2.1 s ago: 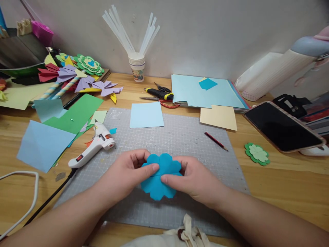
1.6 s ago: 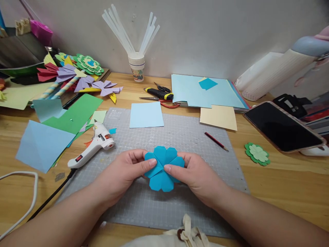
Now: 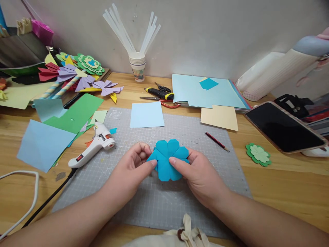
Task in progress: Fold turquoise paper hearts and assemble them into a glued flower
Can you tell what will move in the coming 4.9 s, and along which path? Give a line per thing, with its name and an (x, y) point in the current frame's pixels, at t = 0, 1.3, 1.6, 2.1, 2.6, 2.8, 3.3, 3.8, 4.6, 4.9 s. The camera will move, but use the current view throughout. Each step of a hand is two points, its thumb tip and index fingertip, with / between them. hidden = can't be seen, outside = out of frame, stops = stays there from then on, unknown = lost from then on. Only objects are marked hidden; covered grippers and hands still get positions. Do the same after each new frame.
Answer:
turquoise paper flower: (168, 159) (167, 159) (166, 162) (170, 160) (170, 205) (171, 205) (171, 203) (170, 205) (167, 203) (167, 204)
left hand: (160, 159)/(151, 157) (157, 156)/(152, 157) (158, 156)/(153, 154) (153, 163)/(153, 155) (146, 187)/(156, 191) (146, 192)/(160, 191) (150, 188)/(165, 188) (151, 189)/(165, 191) (158, 189)/(165, 190) (160, 188)/(162, 190)
right hand: (168, 158)/(167, 160) (166, 159)/(166, 160) (167, 158)/(162, 159) (172, 165)/(170, 166) (192, 206)/(175, 198) (195, 204)/(176, 196) (195, 204)/(177, 196) (191, 203)/(176, 194) (183, 200)/(171, 192) (185, 204)/(171, 192)

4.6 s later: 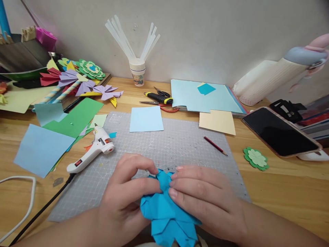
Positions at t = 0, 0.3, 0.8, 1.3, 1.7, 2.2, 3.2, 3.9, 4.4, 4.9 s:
turquoise paper flower: (167, 209) (167, 210) (169, 212) (167, 202) (167, 203) (168, 187) (163, 168) (163, 169) (164, 169) (169, 164)
left hand: (158, 195)/(165, 196) (160, 193)/(162, 196) (161, 193)/(163, 199) (153, 188)/(162, 192) (155, 191)/(163, 196) (154, 181)/(164, 183) (158, 171)/(156, 177) (158, 171)/(158, 177) (157, 172)/(159, 178) (158, 164)/(161, 170)
right hand: (183, 206)/(171, 197) (185, 210)/(171, 198) (187, 208)/(170, 197) (180, 204)/(168, 192) (177, 206)/(167, 193) (171, 186)/(167, 186) (163, 170)/(168, 177) (162, 173)/(172, 180) (162, 172)/(170, 179) (167, 164)/(172, 174)

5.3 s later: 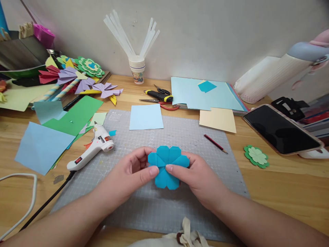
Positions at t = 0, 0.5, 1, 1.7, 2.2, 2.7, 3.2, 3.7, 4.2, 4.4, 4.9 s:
turquoise paper flower: (168, 166) (165, 170) (164, 172) (167, 168) (164, 169) (163, 171) (165, 166) (164, 168) (163, 171) (163, 173) (161, 169)
left hand: (161, 167)/(159, 158) (155, 166)/(158, 162) (157, 164)/(158, 162) (162, 162)/(155, 168) (163, 167)/(164, 168) (160, 168)/(157, 174) (160, 163)/(148, 170) (159, 163)/(155, 163) (162, 171)/(155, 175) (163, 173)/(158, 177) (163, 165)/(163, 164)
right hand: (165, 166)/(167, 172) (165, 174)/(168, 181) (162, 175)/(171, 184) (165, 166)/(169, 174) (164, 169)/(165, 178) (163, 169)/(164, 179) (165, 162)/(166, 174) (163, 166)/(165, 175) (163, 165)/(167, 177) (163, 166)/(162, 174) (166, 160)/(168, 172)

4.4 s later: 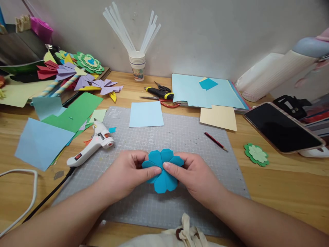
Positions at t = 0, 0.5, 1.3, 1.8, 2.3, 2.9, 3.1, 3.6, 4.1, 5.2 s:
turquoise paper flower: (162, 169) (160, 166) (165, 167) (165, 169) (160, 164) (162, 167) (160, 178) (154, 162) (158, 168) (166, 205)
folded turquoise paper heart: hidden hidden hidden hidden hidden hidden hidden (167, 163) (170, 160) (185, 190)
left hand: (163, 169)/(157, 174) (162, 162)/(163, 160) (163, 160)/(155, 168) (165, 164)/(156, 170) (161, 159)/(159, 162) (164, 166)/(163, 169) (168, 178)/(165, 178) (157, 160)/(165, 160) (153, 168)/(157, 170) (137, 224)/(164, 203)
right hand: (163, 163)/(162, 171) (166, 157)/(168, 169) (164, 160)/(166, 169) (163, 162)/(165, 171) (161, 167)/(163, 172) (165, 168)/(161, 171) (163, 182)/(161, 180) (163, 164)/(162, 168) (163, 172)/(172, 156) (184, 197)/(181, 198)

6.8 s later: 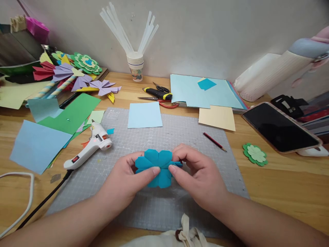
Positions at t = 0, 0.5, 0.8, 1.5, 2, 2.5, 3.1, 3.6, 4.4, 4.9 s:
turquoise paper flower: (158, 167) (157, 164) (157, 162) (149, 157) (157, 208) (151, 174) (149, 166) (149, 180) (149, 157) (156, 165)
folded turquoise paper heart: (175, 165) (173, 164) (175, 161) (176, 150) (189, 168) (184, 157) (197, 176) (203, 200) (172, 151) (172, 149)
left hand: (161, 168)/(158, 170) (160, 163)/(160, 165) (158, 162)/(158, 164) (153, 157)/(151, 162) (146, 198)/(162, 190) (154, 177)/(155, 175) (153, 164)/(152, 167) (150, 175)/(148, 175) (152, 159)/(150, 158) (163, 171)/(160, 175)
right hand: (172, 167)/(176, 170) (170, 159)/(173, 161) (165, 168)/(166, 164) (171, 155)/(171, 155) (175, 165)/(180, 165) (176, 159)/(176, 164) (183, 180)/(179, 188) (183, 203)/(194, 217) (171, 152)/(173, 147) (166, 173)/(167, 176)

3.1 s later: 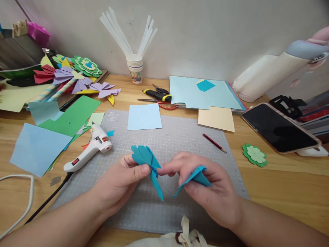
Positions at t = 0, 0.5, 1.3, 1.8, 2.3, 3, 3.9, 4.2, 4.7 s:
turquoise paper flower: (149, 168) (149, 182) (149, 159) (156, 167) (158, 165) (159, 167) (144, 152) (144, 151) (156, 165)
folded turquoise paper heart: (195, 178) (202, 202) (171, 153) (171, 151) (171, 151) (171, 151) (171, 151) (171, 157) (176, 155)
left hand: (152, 167)/(152, 169) (150, 177)/(148, 177) (152, 161)/(150, 160) (162, 173)/(160, 177) (164, 169)/(162, 171) (164, 169)/(162, 173) (150, 152)/(149, 155) (148, 150)/(148, 152) (160, 164)/(159, 166)
right hand: (182, 182)/(179, 190) (183, 205)/(193, 219) (171, 153)/(173, 149) (165, 175)/(166, 178) (166, 172)/(172, 179) (166, 170)/(173, 181) (176, 147)/(175, 146) (170, 159)/(172, 153) (169, 155)/(177, 160)

